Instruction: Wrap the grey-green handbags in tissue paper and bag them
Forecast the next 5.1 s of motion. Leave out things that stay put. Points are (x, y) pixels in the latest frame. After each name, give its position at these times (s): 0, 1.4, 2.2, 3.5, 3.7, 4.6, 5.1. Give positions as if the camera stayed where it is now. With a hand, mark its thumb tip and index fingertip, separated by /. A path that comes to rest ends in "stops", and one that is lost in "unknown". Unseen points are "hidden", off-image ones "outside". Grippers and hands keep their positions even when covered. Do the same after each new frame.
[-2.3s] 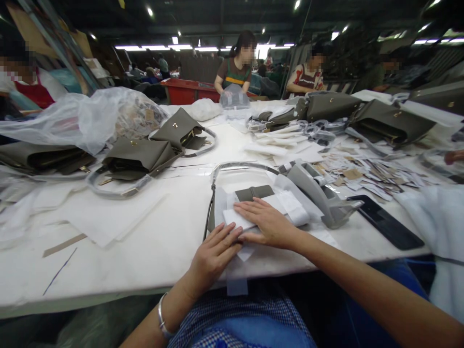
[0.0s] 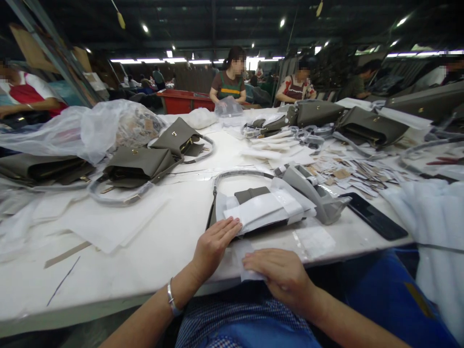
right hand: (261, 269)/(243, 272) (249, 194)/(246, 186) (322, 177)/(328, 185) (277, 214)/(271, 216) (243, 213)/(241, 216) unknown

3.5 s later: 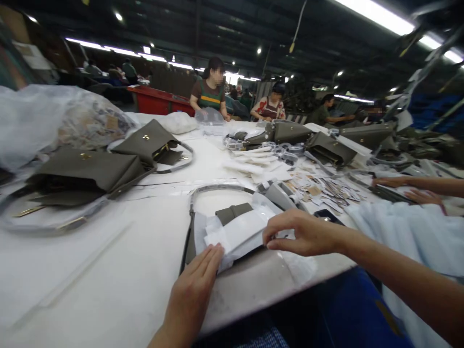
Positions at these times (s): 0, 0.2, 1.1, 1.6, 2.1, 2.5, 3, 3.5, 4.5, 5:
right hand: (271, 246)/(264, 248) (231, 245)/(228, 248) unknown

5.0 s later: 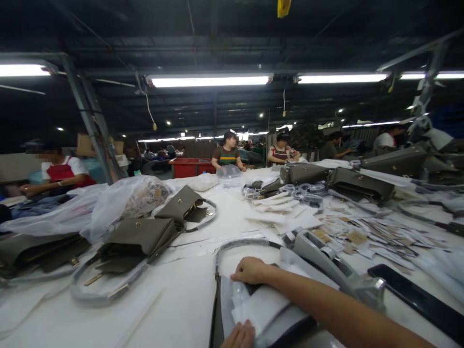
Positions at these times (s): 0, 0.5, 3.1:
grey-green handbag wrapped in tissue: (262, 305) (265, 305) (248, 271)
right hand: (231, 280)/(243, 285) (287, 282)/(284, 266) (330, 198)/(335, 206)

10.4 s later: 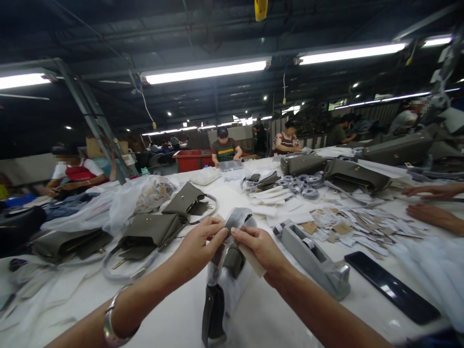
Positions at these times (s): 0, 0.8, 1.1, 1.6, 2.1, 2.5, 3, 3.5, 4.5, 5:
grey-green handbag wrapped in tissue: (226, 280) (221, 286) (221, 289) (225, 282) (227, 278) (233, 275) (227, 280) (237, 274) (238, 269) (231, 270)
brown and white paper strip: (245, 251) (228, 235) (221, 231) (221, 227) (221, 232) (226, 236) (222, 233) stops
left hand: (229, 232)/(231, 239) (224, 230)/(224, 229) (227, 232)/(226, 228) (226, 233)/(228, 232) (218, 233)/(221, 224) (223, 242)/(220, 222) (226, 239)/(225, 228) (223, 238)/(217, 229) (224, 237)/(219, 230) (225, 234)/(220, 231)
right hand: (232, 229)/(228, 238) (237, 234)/(227, 237) (231, 234)/(223, 233) (231, 229)/(233, 240) (228, 231)/(231, 241) (233, 234)/(228, 244) (230, 235)/(225, 242) (289, 245)/(286, 237) (349, 276)/(348, 283) (322, 272)/(319, 276)

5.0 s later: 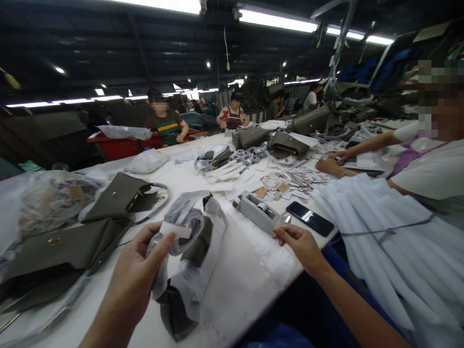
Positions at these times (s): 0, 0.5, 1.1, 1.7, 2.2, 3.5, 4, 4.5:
grey-green handbag wrapped in tissue: (191, 269) (178, 286) (181, 288) (187, 284) (188, 286) hidden (199, 239) (199, 239)
coiled strap in plastic wrap: (181, 237) (180, 246) (184, 246) (186, 247) (183, 249) hidden (175, 248) (175, 248)
brown and white paper strip: (175, 230) (180, 231) (185, 233) (186, 236) (183, 237) hidden (174, 239) (174, 239)
left hand: (176, 231)/(171, 227) (183, 235)/(182, 230) (187, 239)/(184, 233) (188, 240)/(180, 232) (184, 241)/(177, 232) unknown
right hand: (277, 231)/(274, 234) (185, 233)/(190, 244) (189, 237)/(191, 239) (192, 238)/(190, 241) (188, 235)/(180, 233) (268, 189)/(266, 190) (273, 185)/(274, 183) (274, 163)/(273, 168)

